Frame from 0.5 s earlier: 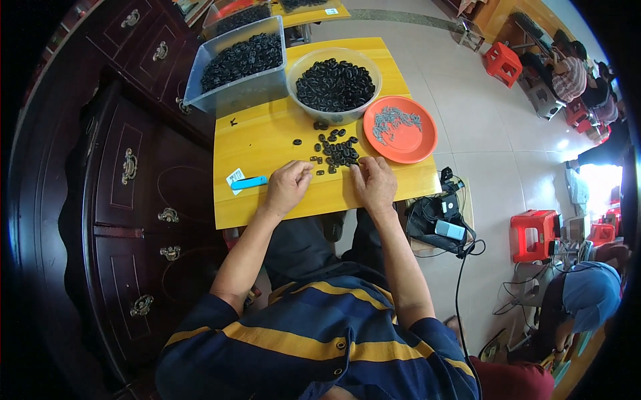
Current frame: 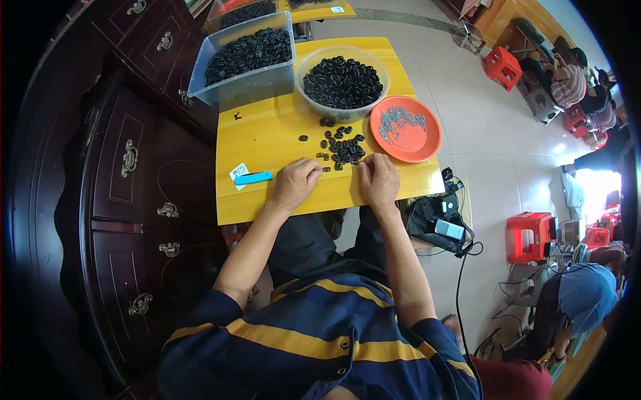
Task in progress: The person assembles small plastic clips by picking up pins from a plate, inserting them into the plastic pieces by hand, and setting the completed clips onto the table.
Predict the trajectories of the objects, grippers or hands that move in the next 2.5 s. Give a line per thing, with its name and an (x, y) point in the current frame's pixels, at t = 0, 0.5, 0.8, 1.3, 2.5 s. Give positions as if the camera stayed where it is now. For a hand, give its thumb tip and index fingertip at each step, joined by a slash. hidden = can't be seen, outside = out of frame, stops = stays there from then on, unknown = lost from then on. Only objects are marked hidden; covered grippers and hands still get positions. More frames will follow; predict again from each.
small black plastic clip piece: hidden (347, 174) (335, 177) stops
left hand: (320, 172)/(317, 170) (312, 169)/(310, 166) (303, 168)/(305, 165) (321, 170)/(323, 160) (314, 167)/(318, 154)
right hand: (363, 165)/(369, 163) (350, 175)/(353, 172) (340, 182)/(339, 174) stops

